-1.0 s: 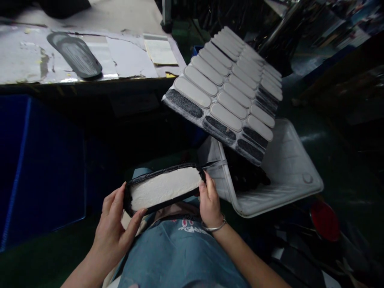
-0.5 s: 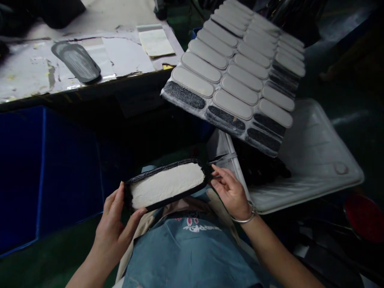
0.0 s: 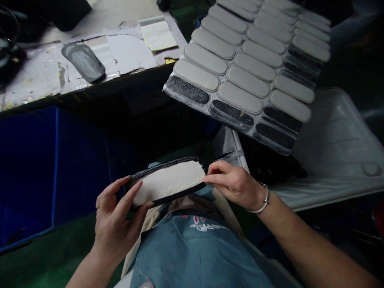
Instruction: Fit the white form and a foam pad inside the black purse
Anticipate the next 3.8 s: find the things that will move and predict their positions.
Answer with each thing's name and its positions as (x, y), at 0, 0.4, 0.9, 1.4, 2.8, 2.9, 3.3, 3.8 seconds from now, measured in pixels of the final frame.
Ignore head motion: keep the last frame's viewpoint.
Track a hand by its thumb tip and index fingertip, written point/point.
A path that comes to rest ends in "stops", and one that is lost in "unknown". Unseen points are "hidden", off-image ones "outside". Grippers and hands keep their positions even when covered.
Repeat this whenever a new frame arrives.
left hand: (147, 202)/(141, 181) (147, 194)/(128, 168) (146, 195)/(132, 170) (144, 195)/(132, 171) (132, 171)/(142, 173) (132, 173)/(144, 174) stops
right hand: (212, 181)/(202, 182) (207, 181)/(205, 160) (206, 181)/(203, 161) (207, 174)/(201, 161) (202, 157)/(194, 163) (202, 158)/(194, 164) (204, 159)/(196, 160) (206, 159)/(195, 160)

